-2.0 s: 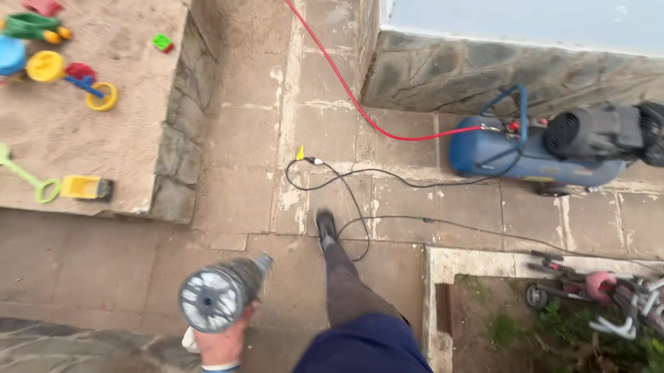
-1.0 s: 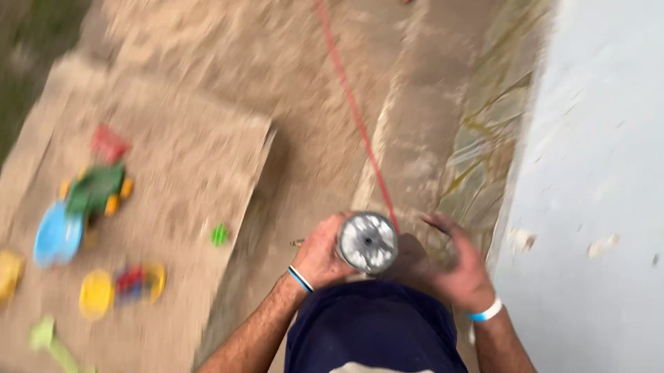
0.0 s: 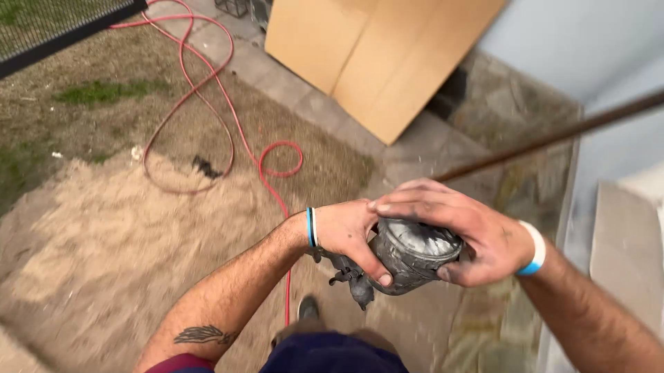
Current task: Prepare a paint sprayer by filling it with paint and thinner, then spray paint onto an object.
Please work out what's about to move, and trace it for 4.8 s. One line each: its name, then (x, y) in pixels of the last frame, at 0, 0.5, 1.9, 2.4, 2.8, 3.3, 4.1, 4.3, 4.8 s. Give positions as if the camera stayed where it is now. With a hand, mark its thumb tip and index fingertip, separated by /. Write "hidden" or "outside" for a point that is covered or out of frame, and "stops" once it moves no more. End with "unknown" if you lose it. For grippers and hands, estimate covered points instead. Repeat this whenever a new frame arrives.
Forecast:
gray paint spray gun with cup: (394, 264) (374, 95) outside outside outside outside outside outside outside
round gray sprayer cup lid: (422, 237) (423, 58) (300, 6) outside outside outside outside outside outside
left hand: (382, 284)/(410, 242) (365, 117)/(367, 66) outside outside outside outside outside outside outside
right hand: (440, 280)/(387, 207) (429, 64)/outside outside outside outside outside outside outside outside

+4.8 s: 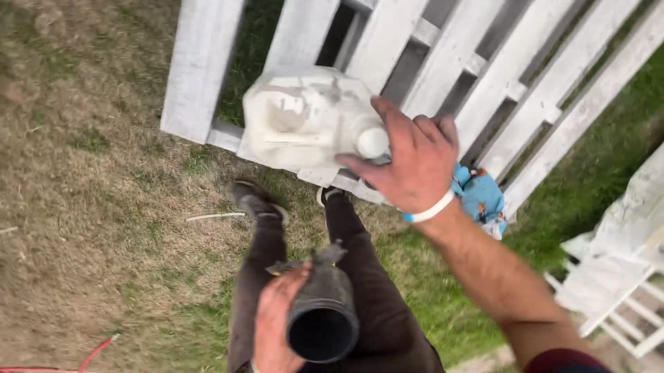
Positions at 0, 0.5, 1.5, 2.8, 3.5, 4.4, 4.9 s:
gray paint spray gun with cup: (323, 308) (331, 322) (307, 330) (312, 305) (306, 302) (299, 319) (302, 317)
white plastic jug: (311, 119) (311, 119) (311, 119) (391, 115) (308, 117) (296, 126) (296, 126)
small white jug cap: (373, 142) (378, 141) (388, 139) hidden (378, 126) (394, 125) (375, 131)
left hand: (328, 331)/(302, 275) (341, 335)/(310, 289) (316, 348)/(284, 299) (312, 324)/(291, 274) (317, 337)/(287, 270) (293, 339)/(281, 287) (309, 338)/(279, 282)
right hand: (343, 161)/(381, 116) (383, 162)/(364, 131) (394, 162)/(369, 144) (481, 103)/(487, 101) (364, 108)/(372, 104) (443, 122)/(435, 120) (363, 144)/(367, 112)

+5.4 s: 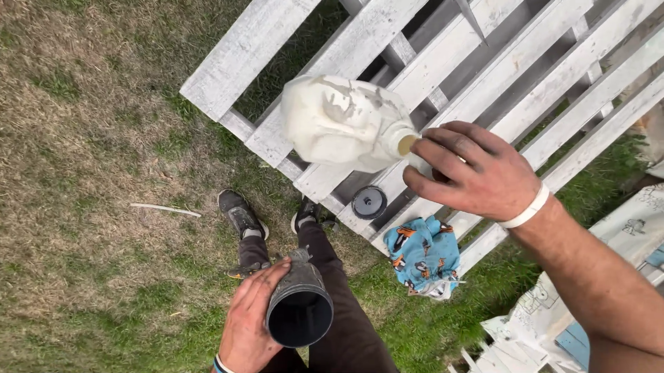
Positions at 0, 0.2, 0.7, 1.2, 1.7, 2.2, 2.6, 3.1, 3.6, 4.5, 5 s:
gray paint spray gun with cup: (300, 300) (321, 292) (327, 294) (315, 314) (285, 270) (280, 243) (274, 234) (265, 238) (262, 241) (266, 241) (277, 246)
white plastic jug: (344, 122) (344, 122) (344, 122) (328, 127) (331, 137) (310, 154) (303, 159) (298, 169) (297, 174) (300, 175) (346, 112)
small white jug cap: (423, 161) (475, 123) (426, 163) stops
left hand: (302, 324)/(286, 264) (328, 311)/(306, 256) (330, 310)/(309, 261) (319, 326)/(295, 276) (294, 292)/(261, 246) (285, 269)/(253, 223) (279, 257)/(251, 215) (273, 258)/(244, 219) (272, 259)/(241, 222) (274, 260)/(242, 223) (288, 264)/(252, 224)
right hand: (432, 161)/(412, 165) (454, 139)/(474, 120) (417, 165)/(431, 159) (345, 141)/(346, 115) (351, 150)/(359, 135) (324, 193)/(338, 180) (312, 212)/(324, 199) (293, 240)/(302, 227) (280, 252)/(291, 237) (284, 250)/(292, 235) (380, 141)/(384, 123)

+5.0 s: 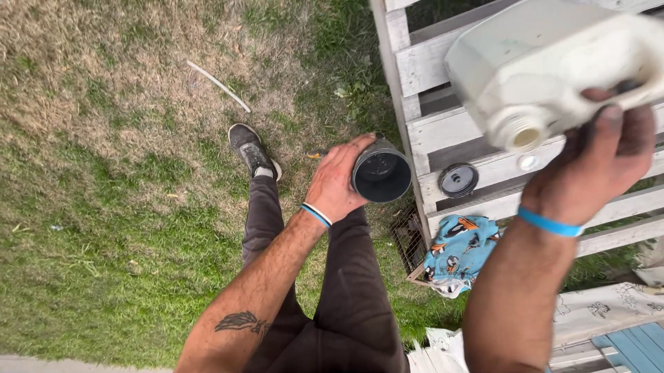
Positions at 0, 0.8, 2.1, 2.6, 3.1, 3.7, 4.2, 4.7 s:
gray paint spray gun with cup: (380, 172) (375, 173) (339, 184) (316, 180) (291, 187) (265, 186) (258, 191) (263, 206)
small white jug cap: (527, 162) (527, 162) (578, 116) (578, 124) (580, 123) (573, 112) (589, 111) (581, 109)
left hand: (377, 195)/(371, 137) (371, 197)/(370, 138) (334, 207)/(331, 148) (316, 202)/(303, 143) (293, 208)/(273, 147) (269, 205)/(246, 142) (265, 212)/(241, 147) (273, 231)/(249, 164)
right hand: (614, 113)/(621, 97) (532, 165)/(554, 157) (585, 134)/(589, 102) (565, 141)/(614, 103) (574, 138)/(632, 106) (565, 132)/(630, 110) (595, 125)/(622, 126) (494, 175)/(555, 162)

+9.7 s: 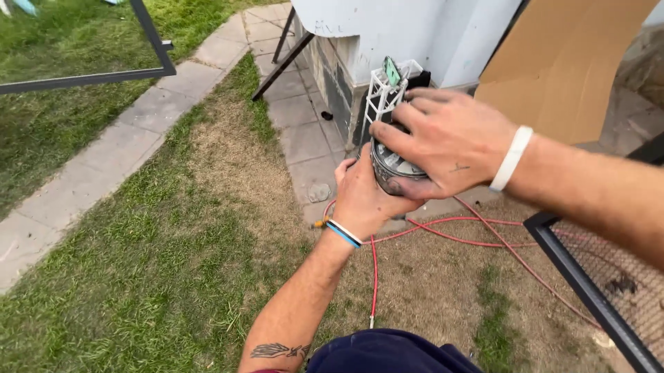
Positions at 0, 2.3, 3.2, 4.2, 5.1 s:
gray paint spray gun with cup: (386, 178) outside hidden hidden hidden
long red air hose: (420, 227) (290, 97) (109, 37) outside outside
left hand: (419, 203)/(383, 146) outside/(194, 326) unknown
right hand: (398, 183)/(378, 123) (285, 268)/(273, 271) (88, 195)/(64, 249) (64, 71)/outside (1, 10)/(72, 126)

